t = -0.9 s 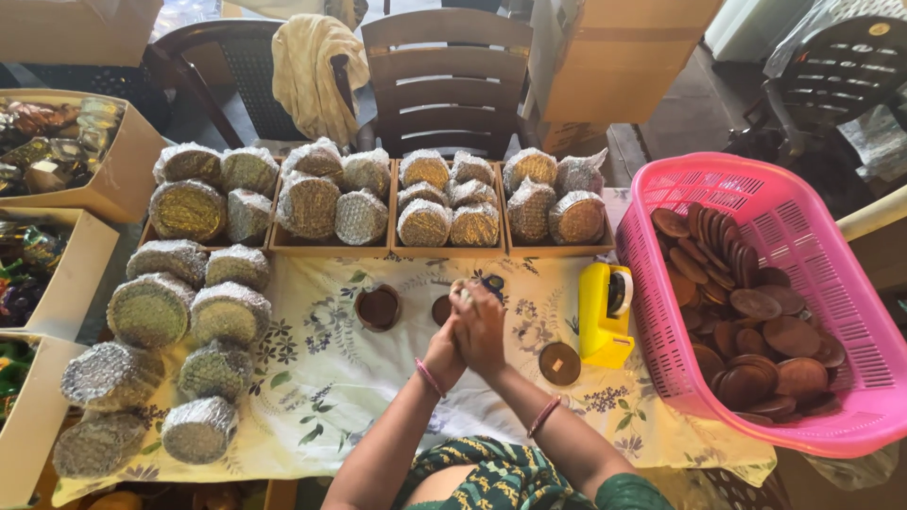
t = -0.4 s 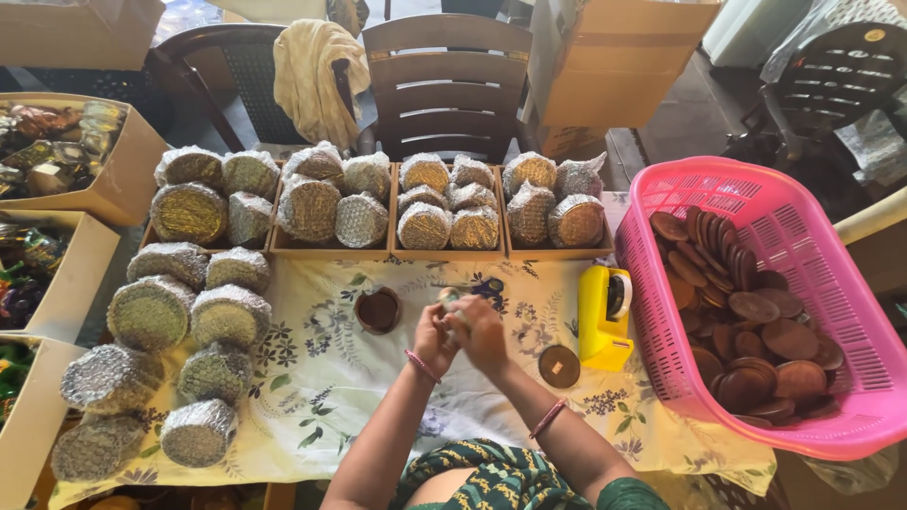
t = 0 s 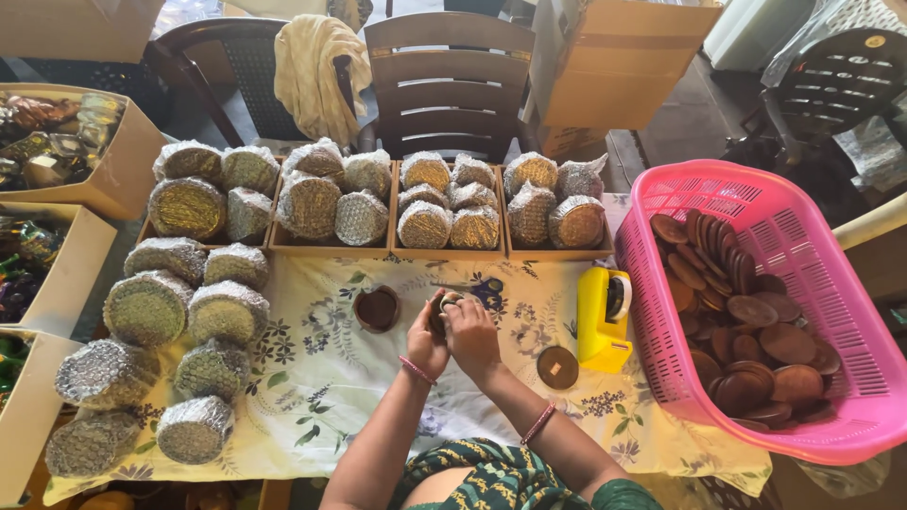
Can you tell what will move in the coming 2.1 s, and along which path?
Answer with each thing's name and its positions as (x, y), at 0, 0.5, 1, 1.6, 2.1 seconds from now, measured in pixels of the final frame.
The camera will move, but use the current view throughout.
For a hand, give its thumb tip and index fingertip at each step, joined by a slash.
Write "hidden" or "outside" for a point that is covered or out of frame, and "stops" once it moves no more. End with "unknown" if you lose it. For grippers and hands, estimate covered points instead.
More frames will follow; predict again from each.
round brown wooden coaster: (441, 320) (445, 325) (447, 340) (443, 329) (439, 331)
small pale wiping cloth: (451, 300) (453, 304) (453, 328) (449, 334) (445, 338)
left hand: (427, 302)/(445, 289) (432, 305)/(450, 291) (439, 317)/(454, 307) (434, 305)/(454, 296) (428, 308)/(444, 295)
right hand: (443, 317)/(448, 305) (451, 320)/(448, 310) (448, 328)/(452, 316) (446, 330)/(441, 323) (441, 339)/(442, 327)

